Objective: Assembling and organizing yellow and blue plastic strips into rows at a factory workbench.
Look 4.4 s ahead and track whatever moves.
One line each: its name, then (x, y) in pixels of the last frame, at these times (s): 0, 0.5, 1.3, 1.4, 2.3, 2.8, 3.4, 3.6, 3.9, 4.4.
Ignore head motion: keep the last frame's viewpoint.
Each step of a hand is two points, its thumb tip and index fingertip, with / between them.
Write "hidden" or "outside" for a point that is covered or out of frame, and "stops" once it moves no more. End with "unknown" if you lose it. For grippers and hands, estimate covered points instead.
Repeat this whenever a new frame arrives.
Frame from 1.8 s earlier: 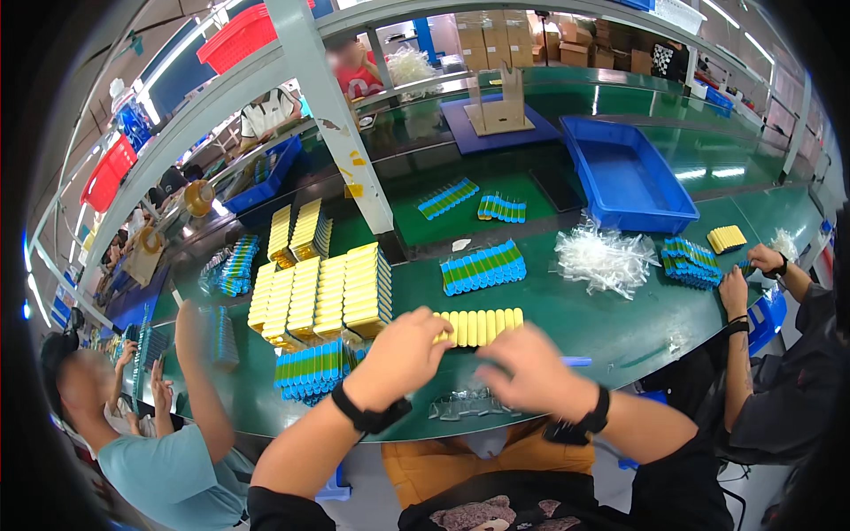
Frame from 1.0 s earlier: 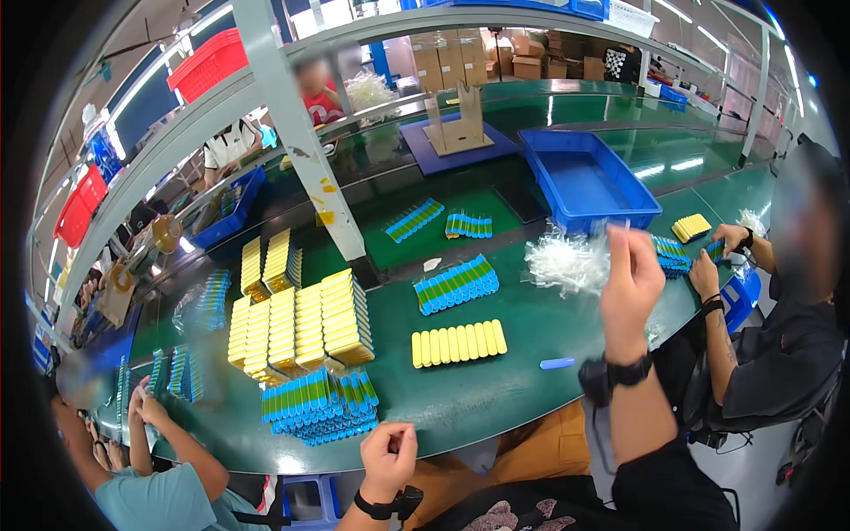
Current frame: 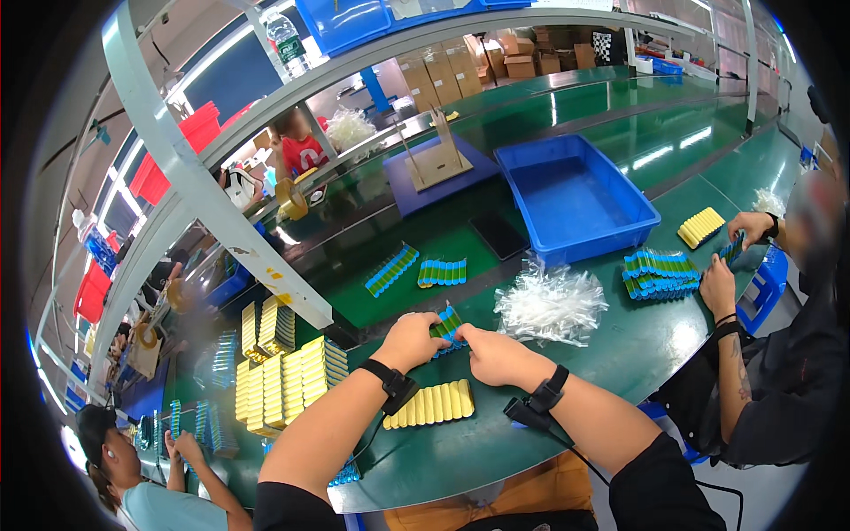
yellow and blue plastic strip: (445, 331) (442, 336) (373, 391) (386, 431) (418, 503) (432, 481) (441, 487) (431, 491) stops
small blue scraper stick: (527, 423) (527, 423) (527, 423) (527, 423) (527, 423) (527, 423) (527, 423) (531, 420) (500, 449) hidden
left hand: (446, 344)/(437, 322) (429, 331)/(429, 321) (345, 377)/(329, 356) (361, 415)/(340, 386) (381, 499)/(378, 493) (393, 488)/(400, 482) (452, 512)/(434, 481) (511, 498)/(482, 463) (422, 519)/(398, 492) (399, 504)/(386, 511)
right hand: (476, 355)/(463, 338) (474, 360)/(458, 336) (402, 463)/(373, 439) (406, 482)/(374, 460) outside/(402, 493) (474, 477)/(450, 473) (517, 465)/(506, 448) (537, 423)/(535, 409) (504, 452)/(497, 445) (437, 480)/(424, 470)

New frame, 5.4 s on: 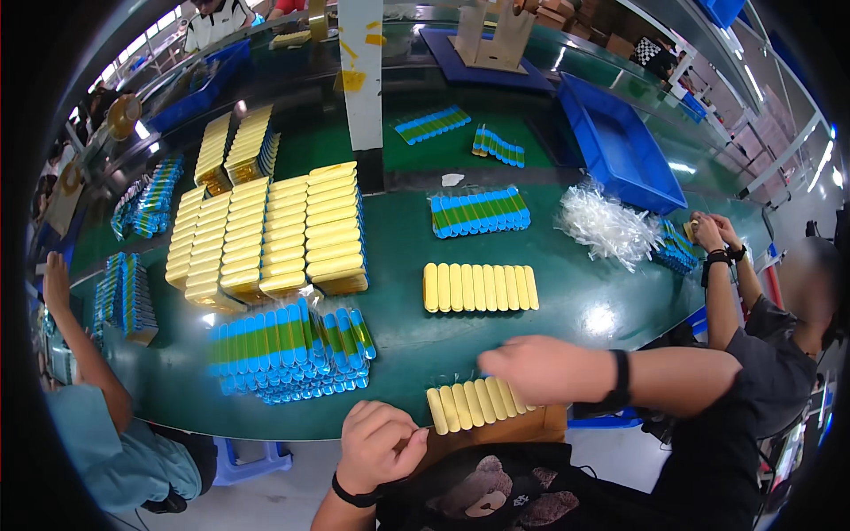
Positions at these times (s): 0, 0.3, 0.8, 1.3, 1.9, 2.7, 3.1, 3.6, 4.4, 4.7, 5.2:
yellow and blue plastic strip: (481, 402) (481, 402) (481, 402) (472, 363) (469, 364) (479, 394) (517, 486) (477, 283) stops
clear plastic film scrap: hidden hidden hidden hidden hidden (498, 385) (498, 385) (498, 385) (476, 382) (436, 384) (608, 193)
left hand: (419, 430)/(402, 441) (413, 430)/(399, 438) (450, 434)/(441, 415) (466, 345)/(452, 342) (467, 343)/(449, 343) (427, 431)/(436, 422) (439, 508)/(454, 510) (433, 263)/(421, 259) (412, 404)/(415, 397) (396, 394)/(397, 390) (492, 393)/(497, 380)
right hand: (508, 382)/(496, 369) (515, 379)/(504, 367) (565, 333)/(570, 312) (488, 354)/(485, 343) (483, 348)/(486, 343) (534, 406)/(533, 394) (585, 466)/(581, 469) (531, 266)/(527, 269) (432, 413)/(435, 390) (463, 361)/(460, 365) (610, 205)/(611, 206)

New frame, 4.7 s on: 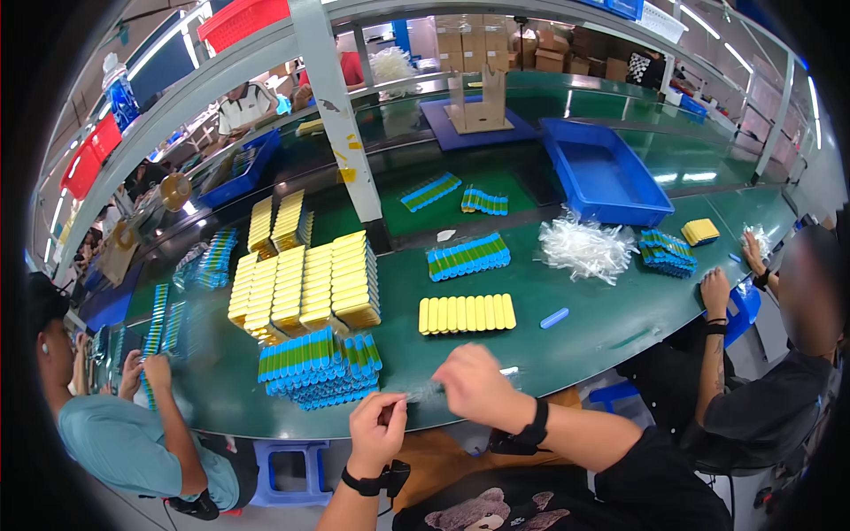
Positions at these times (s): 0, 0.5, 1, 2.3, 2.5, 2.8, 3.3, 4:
yellow and blue plastic strip: (467, 256) (467, 256) (470, 257) (427, 309) (462, 369) (463, 383) (476, 405) (471, 407)
small blue scraper stick: (554, 317) (554, 317) (554, 317) (554, 317) (554, 317) (554, 317) (554, 317) (518, 367)
clear plastic film scrap: (428, 390) (571, 218) hidden hidden hidden hidden hidden hidden
left hand: (400, 403)/(401, 400) (466, 392)/(469, 381) (476, 258)/(472, 239) (403, 278)/(383, 259) (430, 395)/(416, 342) (423, 400)/(420, 388) (458, 440)/(448, 408) (409, 435)/(393, 424)
right hand: (450, 373)/(446, 375) (577, 229)/(579, 229) (507, 267)/(496, 257) (468, 342)/(450, 314) (489, 353)/(478, 342) (501, 380)/(487, 370) (536, 396)/(518, 385) (525, 371)/(518, 362)

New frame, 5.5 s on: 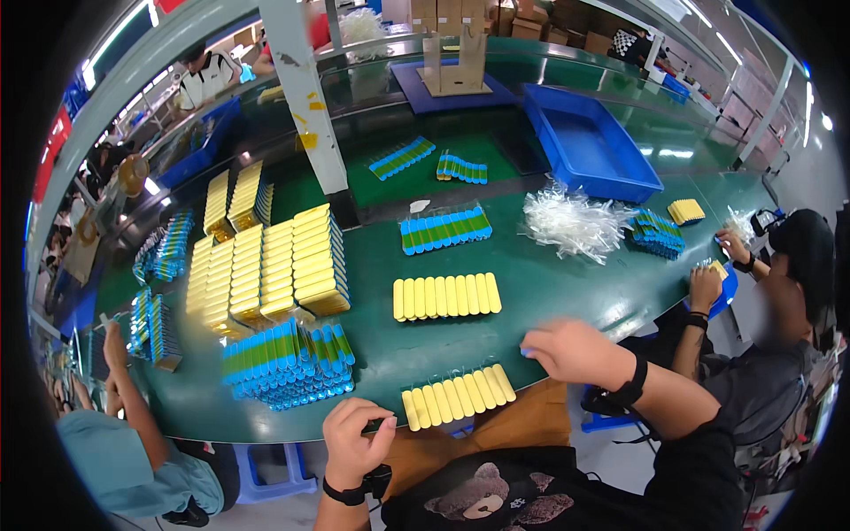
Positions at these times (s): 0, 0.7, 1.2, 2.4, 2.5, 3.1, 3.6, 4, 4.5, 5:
yellow and blue plastic strip: (458, 397) (438, 364) (446, 381) (461, 307) (457, 304) (451, 293) stops
yellow and blue plastic strip: (445, 230) (445, 230) (445, 230) (445, 230) (445, 230) (445, 230) (445, 230) (445, 230) (451, 228) (404, 130)
small blue scraper stick: (527, 352) (539, 323) stops
clear plastic film scrap: hidden hidden hidden (469, 396) (469, 396) (469, 396) (423, 395) (631, 271) hidden hidden
left hand: (394, 422)/(385, 417) (432, 348)/(419, 349) (438, 374)/(427, 373) (398, 324)/(391, 321) (399, 306)/(392, 302) (417, 321)/(421, 269) (421, 322)/(419, 267) (440, 261)/(431, 236) (441, 245)/(435, 221) (398, 120)/(393, 130)
right hand: (541, 363)/(536, 356) (448, 350)/(448, 341) (456, 373)/(459, 366) (516, 306)/(511, 300) (507, 293)/(503, 287) (461, 355)/(461, 327) (413, 395)/(408, 384) (617, 238)/(611, 235) (513, 228)/(520, 200) (467, 252)/(466, 217)

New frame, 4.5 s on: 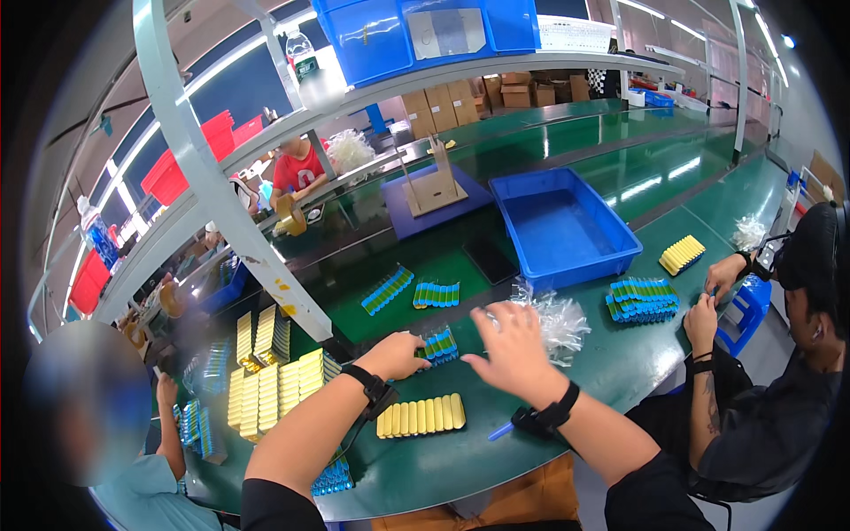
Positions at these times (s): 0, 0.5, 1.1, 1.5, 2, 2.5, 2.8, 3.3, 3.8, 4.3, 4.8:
yellow and blue plastic strip: (434, 349) (368, 280) (406, 511) (425, 498) stops
small blue scraper stick: (502, 431) (502, 431) (502, 431) (502, 431) (502, 431) (503, 434) (464, 464) (460, 465) (456, 467) (413, 479) hidden
left hand: (427, 366)/(422, 345) (360, 274)/(361, 281) (406, 509)/(376, 453) (407, 508)/(407, 499) (412, 512)/(414, 492) (482, 501)/(458, 474) (421, 528)/(390, 502) (395, 513)/(388, 511) (400, 515)/(389, 504) (407, 514)/(394, 508) (407, 514)/(394, 503)
right hand: (471, 351)/(473, 324) (436, 376)/(435, 344) (437, 498)/(416, 492) (464, 485)/(462, 480) (489, 484)/(474, 481) (516, 435)/(510, 430) (480, 459)/(474, 454) (447, 479)/(446, 468) (473, 475)/(467, 463) (435, 487)/(425, 476) (459, 481)/(451, 469)

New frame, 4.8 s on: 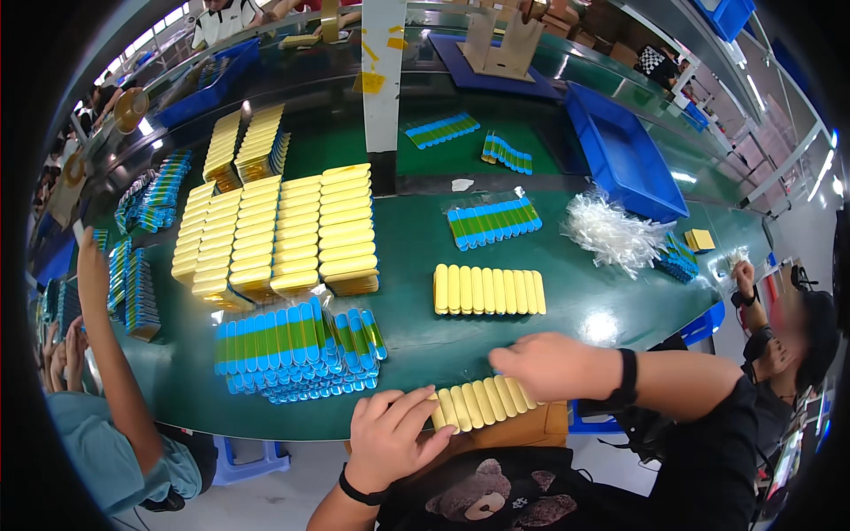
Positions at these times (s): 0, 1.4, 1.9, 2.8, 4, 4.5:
yellow and blue plastic strip: (483, 404) (483, 404) (472, 373) (475, 394) (480, 286) (488, 289)
left hand: (448, 426)/(431, 411) (446, 428)/(432, 400) (456, 381)/(463, 365) (468, 411)/(466, 381) (434, 267)/(425, 259) (449, 325)/(461, 259)
right hand: (512, 383)/(506, 367) (569, 347)/(565, 340) (498, 377)/(489, 366) (488, 408)/(486, 380) (522, 269)/(519, 269) (508, 324)/(503, 263)

